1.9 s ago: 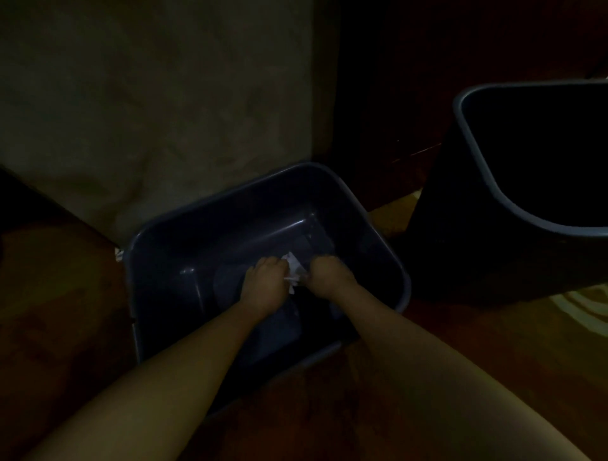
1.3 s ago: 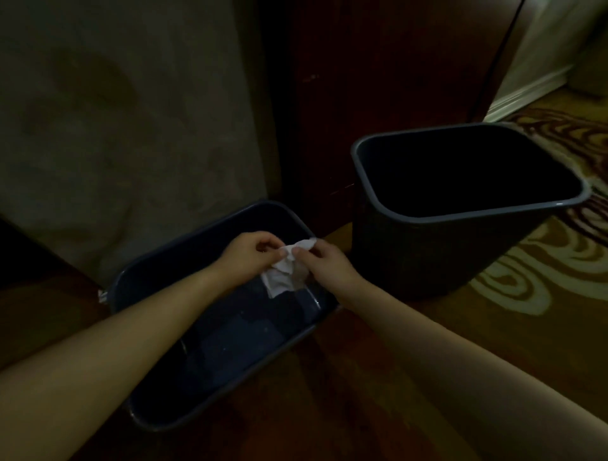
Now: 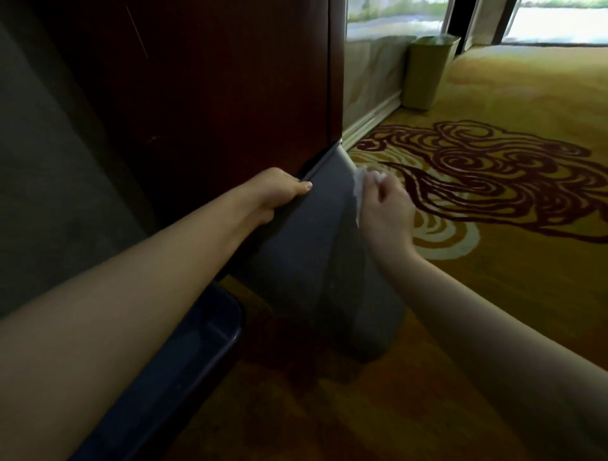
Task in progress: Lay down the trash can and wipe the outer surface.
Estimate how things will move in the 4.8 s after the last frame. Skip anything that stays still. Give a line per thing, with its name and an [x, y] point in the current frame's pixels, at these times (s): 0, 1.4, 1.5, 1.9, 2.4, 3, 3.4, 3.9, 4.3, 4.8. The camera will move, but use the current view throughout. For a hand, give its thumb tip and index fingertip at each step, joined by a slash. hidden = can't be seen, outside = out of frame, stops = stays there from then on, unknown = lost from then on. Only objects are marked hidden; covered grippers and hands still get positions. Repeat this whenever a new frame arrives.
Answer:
white wet wipe: [361, 190] [321, 288] [351, 292] [394, 241] [353, 232] [342, 223] [322, 305] [368, 299] [332, 336] [431, 317]
gray plastic trash can: [318, 257] [351, 292] [345, 293] [346, 293] [341, 294] [342, 291] [348, 288] [346, 286] [347, 283] [345, 279]
left hand: [311, 185]/[310, 193] [279, 249]/[287, 256] [275, 255]/[281, 261] [274, 256]/[279, 260] [274, 257]/[279, 262] [273, 263]/[280, 267] [266, 288]/[276, 289] [266, 284]/[277, 287] [263, 285]/[277, 287] [288, 326]/[290, 309]
right hand: [374, 170]/[359, 179] [318, 312]/[310, 301] [350, 320]/[342, 306] [398, 248]/[393, 240] [352, 240]/[346, 237] [347, 232]/[342, 230] [322, 332]/[313, 319] [370, 319]/[364, 306] [321, 362]/[316, 343] [428, 320]/[425, 316]

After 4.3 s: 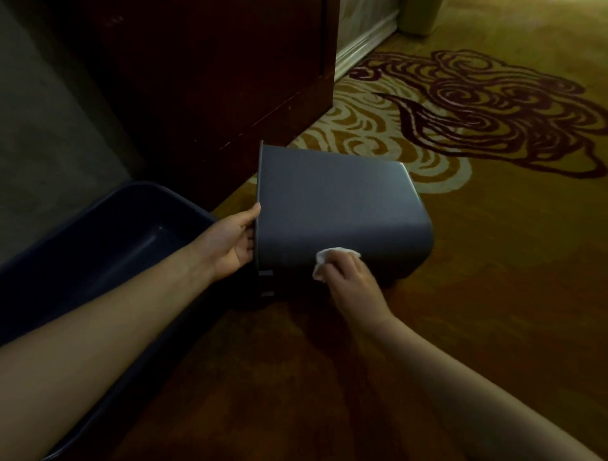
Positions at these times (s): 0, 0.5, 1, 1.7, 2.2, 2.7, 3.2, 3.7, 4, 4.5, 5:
white wet wipe: [333, 259] [429, 241] [369, 174] [389, 171] [324, 152] [431, 159] [310, 175] [465, 190] [376, 160] [435, 188] [305, 164]
gray plastic trash can: [337, 221] [340, 217] [334, 237] [340, 243] [373, 219] [347, 217] [352, 216] [348, 210] [347, 210] [345, 199] [349, 200]
left hand: [262, 207]/[276, 211] [289, 249]/[289, 235] [261, 151]/[264, 160] [272, 173]/[276, 187] [299, 140]/[308, 145] [269, 127]/[287, 150] [294, 164]/[290, 168] [295, 153]/[293, 150] [291, 164]/[295, 167] [282, 165]/[292, 160] [286, 122]/[307, 138]
right hand: [321, 284]/[317, 266] [426, 244]/[423, 240] [359, 168]/[367, 160] [388, 164]/[388, 159] [329, 139]/[325, 135] [433, 157]/[433, 150] [318, 171]/[316, 165] [473, 186]/[470, 181] [374, 176]/[374, 160] [443, 176]/[444, 172] [310, 167]/[313, 157]

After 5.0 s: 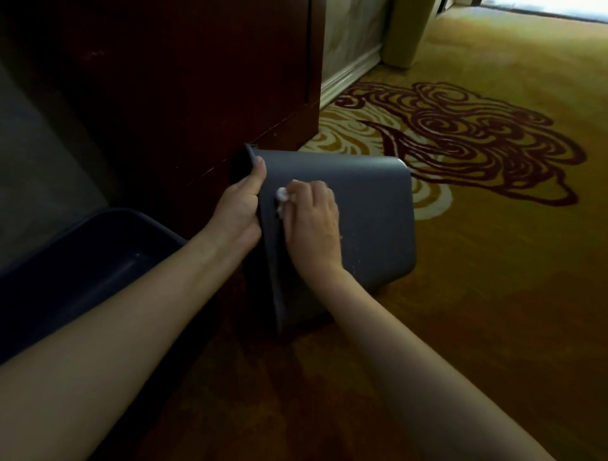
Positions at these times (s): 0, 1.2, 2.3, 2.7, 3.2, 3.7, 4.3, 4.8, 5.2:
white wet wipe: [283, 197] [279, 249] [311, 234] [398, 234] [279, 271] [397, 277] [278, 182] [373, 183] [381, 165]
gray plastic trash can: [328, 233] [328, 267] [320, 248] [305, 244] [308, 244] [307, 244] [320, 242] [308, 232] [306, 233]
left hand: [264, 156]/[285, 170] [259, 221]/[276, 225] [265, 254]/[271, 230] [248, 253]/[251, 229] [239, 267]/[246, 254] [248, 284]/[249, 261] [240, 171]/[245, 176] [254, 191]/[251, 183] [244, 188]/[246, 180]
right hand: [288, 200]/[292, 190] [281, 243]/[281, 233] [311, 223]/[316, 220] [402, 225]/[405, 226] [283, 278]/[288, 266] [400, 264]/[398, 267] [281, 177]/[284, 171] [373, 176]/[378, 175] [385, 160]/[389, 160]

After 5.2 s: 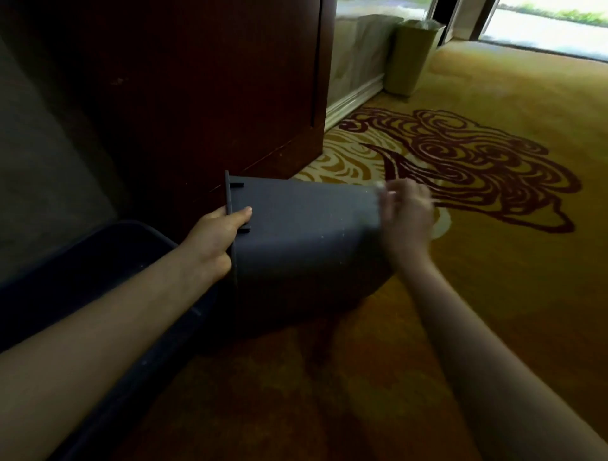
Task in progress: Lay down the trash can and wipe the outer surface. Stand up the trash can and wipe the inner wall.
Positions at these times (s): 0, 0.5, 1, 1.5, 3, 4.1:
white wet wipe: [382, 190] [345, 214] [349, 204] [374, 238] [380, 259] [433, 161]
gray plastic trash can: [309, 252] [310, 246] [311, 244] [308, 245] [308, 268] [334, 191]
left hand: [251, 207]/[253, 199] [249, 204]/[251, 195] [249, 201]/[248, 192] [250, 196]/[250, 189] [257, 192]/[259, 197] [382, 88]/[374, 102]
right hand: [385, 185]/[389, 186] [347, 206]/[353, 204] [358, 202]/[358, 202] [378, 233]/[378, 230] [386, 243]/[385, 248] [441, 138]/[439, 134]

